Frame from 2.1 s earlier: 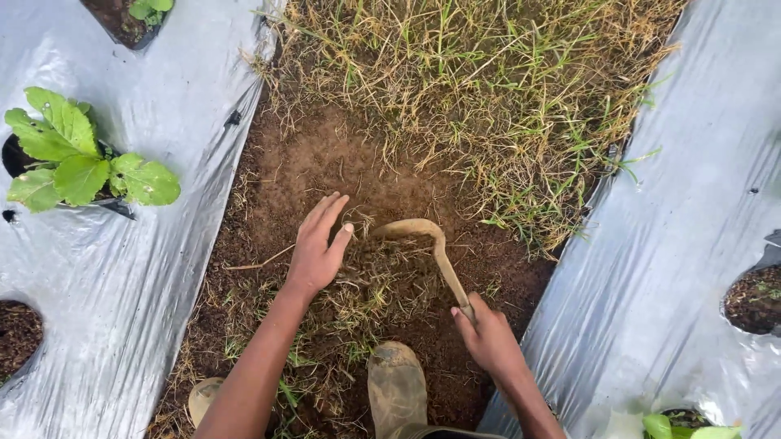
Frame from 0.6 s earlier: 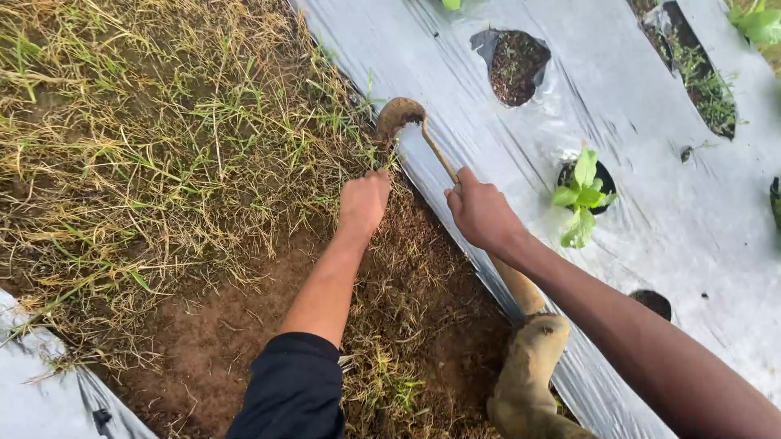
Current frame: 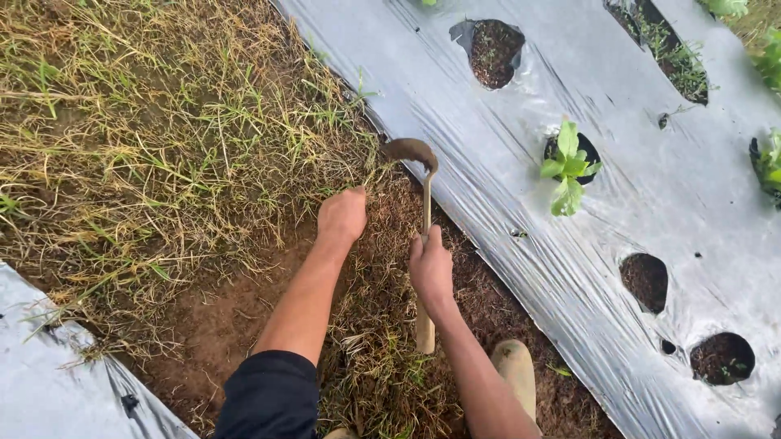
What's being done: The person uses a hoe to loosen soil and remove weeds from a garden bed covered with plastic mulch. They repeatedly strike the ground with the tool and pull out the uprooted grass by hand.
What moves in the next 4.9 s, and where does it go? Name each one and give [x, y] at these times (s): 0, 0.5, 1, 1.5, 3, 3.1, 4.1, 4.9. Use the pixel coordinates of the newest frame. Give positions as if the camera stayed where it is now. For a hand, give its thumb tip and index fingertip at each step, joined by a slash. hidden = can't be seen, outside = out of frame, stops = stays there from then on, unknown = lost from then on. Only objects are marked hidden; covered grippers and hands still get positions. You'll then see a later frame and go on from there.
sickle-shaped hand hoe with wooden handle: [427, 213] [444, 226] [440, 227] [444, 229] [448, 191] [426, 214] [418, 218] [430, 242]
left hand: [353, 210]/[361, 201] [364, 205]/[343, 191] [359, 214]/[350, 211] [355, 212]/[350, 212] [344, 206]/[344, 219] [346, 208]/[342, 219] [345, 211]/[343, 214] [344, 209]/[345, 221]
right hand: [415, 241]/[417, 245] [433, 249]/[434, 258] [428, 249]/[426, 257] [430, 257]/[427, 262] [434, 214]/[427, 219] [420, 236]/[415, 243] [409, 239]/[404, 246] [420, 264]/[415, 274]

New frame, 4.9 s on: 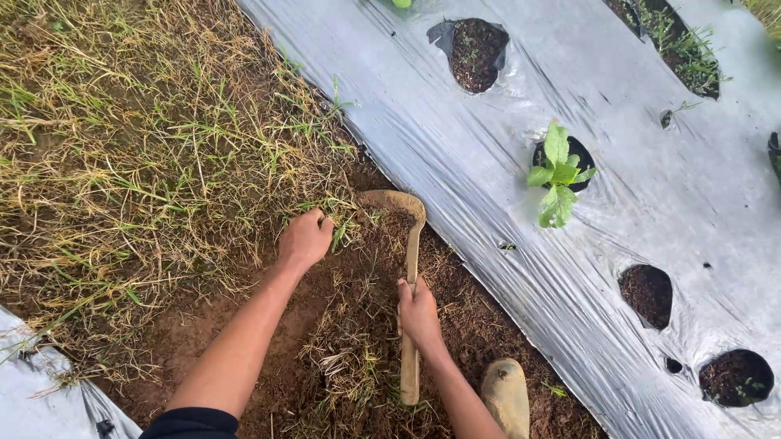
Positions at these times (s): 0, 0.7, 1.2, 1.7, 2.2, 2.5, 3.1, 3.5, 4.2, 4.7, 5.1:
sickle-shaped hand hoe with wooden handle: [412, 260] [402, 258] [405, 273] [396, 259] [441, 275] [421, 236] [385, 243] [380, 249] [400, 278] [378, 270] [405, 255]
tuft of green grass weeds: [338, 218] [339, 218] [342, 223] [343, 230] [349, 269] [352, 277] [332, 287] stops
left hand: [326, 226]/[328, 237] [329, 229]/[330, 241] [330, 230]/[332, 244] [327, 234]/[330, 250] [320, 268]/[312, 282] [337, 297]/[343, 281] [306, 225]/[294, 212] [321, 229]/[301, 219] [310, 231]/[308, 244] [298, 239]/[295, 251] [325, 275]/[321, 282]
right hand: [402, 284]/[397, 293] [391, 282]/[387, 291] [392, 295]/[387, 306] [388, 278]/[383, 290] [438, 304]/[435, 312] [415, 254]/[410, 269] [382, 260]/[376, 271] [377, 267]/[373, 280] [395, 298]/[390, 313] [379, 288]/[378, 301] [401, 271]/[395, 282]

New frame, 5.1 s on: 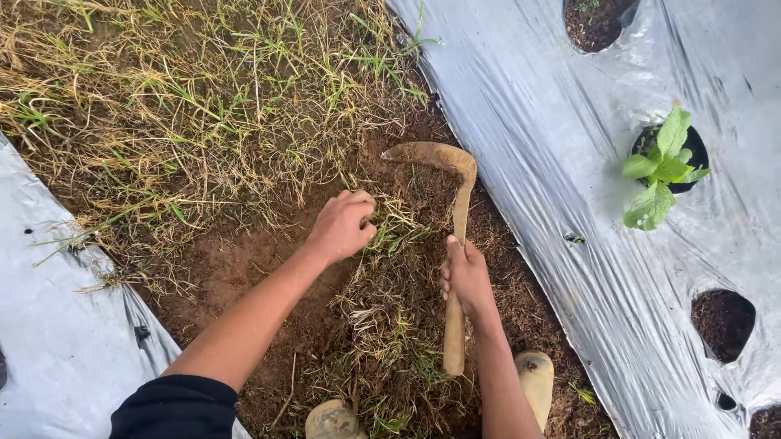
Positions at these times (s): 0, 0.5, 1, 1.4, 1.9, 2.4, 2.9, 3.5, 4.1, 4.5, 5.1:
sickle-shaped hand hoe with wooden handle: [460, 223] [435, 208] [424, 202] [428, 205] [420, 233] [417, 195] [421, 214] [453, 214] [403, 183] [397, 183] [412, 229]
left hand: [369, 226]/[365, 233] [331, 176]/[320, 153] [332, 184]/[323, 163] [319, 172]/[323, 163] [314, 169]/[318, 162] [319, 170]/[325, 167] [322, 174]/[327, 174] [322, 162]/[310, 150] [300, 176]/[297, 170] [299, 172]/[304, 178] [303, 176]/[308, 182]
right hand: [453, 240]/[443, 249] [426, 225]/[416, 237] [417, 220]/[410, 234] [420, 223]/[412, 236] [417, 255]/[409, 266] [410, 212]/[402, 226] [418, 233]/[412, 245] [446, 235]/[439, 248] [399, 202]/[392, 213] [397, 203]/[393, 213] [418, 252]/[416, 261]

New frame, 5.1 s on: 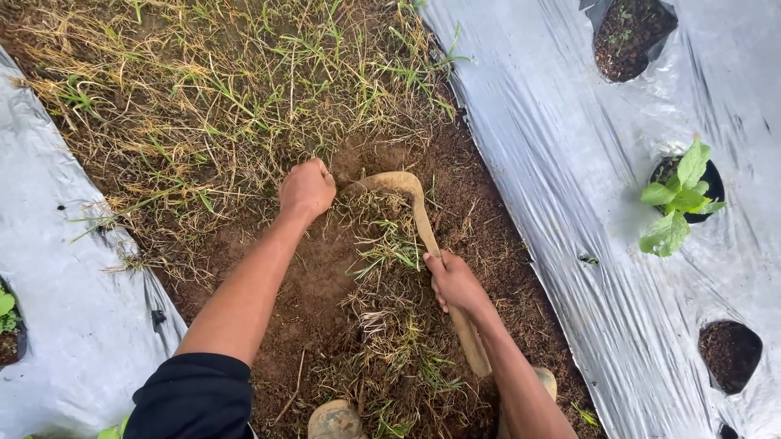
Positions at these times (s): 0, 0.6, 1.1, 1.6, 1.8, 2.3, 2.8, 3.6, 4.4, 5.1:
sickle-shaped hand hoe with wooden handle: [427, 238] [440, 225] [449, 209] [441, 216] [449, 209] [458, 220] [467, 251] [402, 165] stops
tuft of green grass weeds: [390, 251] [390, 251] [390, 251] [390, 251] [390, 251] [390, 251] [404, 285] [401, 271] stops
left hand: [326, 177]/[330, 184] [324, 180]/[326, 188] [321, 180]/[323, 186] [323, 181]/[322, 187] [324, 180]/[325, 188] [320, 182]/[322, 188] [320, 184]/[321, 191] [306, 244]/[299, 248] [311, 274]/[293, 265] [315, 275]/[297, 266]
right hand: [432, 261]/[429, 270] [436, 243]/[431, 258] [443, 226]/[433, 238] [436, 236]/[430, 246] [441, 227]/[432, 241] [449, 241]/[444, 257] [491, 275]/[492, 288] [403, 187]/[400, 200] stops

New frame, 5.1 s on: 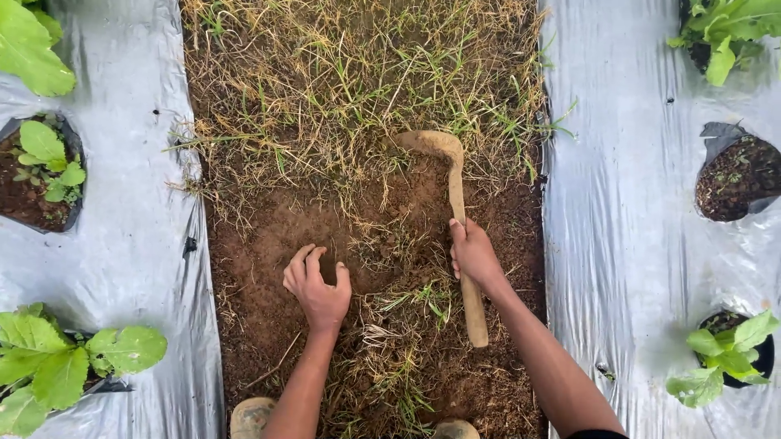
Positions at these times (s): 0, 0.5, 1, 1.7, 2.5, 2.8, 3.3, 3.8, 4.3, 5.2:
sickle-shaped hand hoe with wooden handle: [458, 205] [451, 209] [452, 203] [447, 215] [447, 213] [435, 213] [431, 208] [428, 221] [446, 245] [426, 232]
left hand: [337, 267]/[326, 252] [337, 266]/[326, 252] [337, 267]/[325, 252] [341, 268]/[326, 252] [342, 268]/[325, 251] [341, 268]/[325, 252] [343, 268]/[325, 252] [342, 267]/[324, 250] [302, 242]/[297, 233] [322, 231]/[316, 228]
right hand: [455, 225]/[447, 236] [449, 230]/[441, 237] [449, 223]/[444, 232] [447, 233]/[441, 247] [448, 234]/[442, 243] [436, 233]/[431, 240] [435, 231]/[430, 235] [433, 245]/[432, 245] [452, 280]/[457, 272] [436, 253]/[430, 260]

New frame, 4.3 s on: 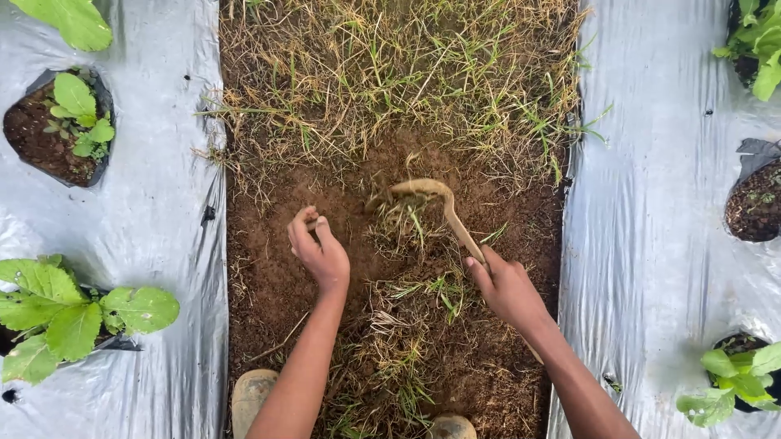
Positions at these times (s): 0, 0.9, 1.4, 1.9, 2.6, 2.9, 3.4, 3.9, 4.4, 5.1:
sickle-shaped hand hoe with wooden handle: [465, 238] [445, 223] [501, 191] [460, 206] [511, 249] [472, 313] [594, 306] [566, 315] [561, 314] [526, 217]
left hand: [320, 221]/[316, 211] [342, 211]/[337, 208] [397, 255]/[395, 241] [364, 256]/[363, 252] [403, 267]/[413, 256] [395, 253]/[390, 233] [506, 253]/[483, 226] [498, 228]/[494, 235] [465, 289]/[454, 269] [368, 160]/[383, 115]
right hand: [468, 273]/[473, 267] [453, 245]/[446, 252] [489, 213]/[478, 226] [460, 226]/[453, 237] [503, 268]/[492, 280] [482, 341]/[473, 343] [578, 321]/[565, 334] [552, 332]/[543, 343] [545, 333]/[538, 342] [513, 240]/[511, 263]

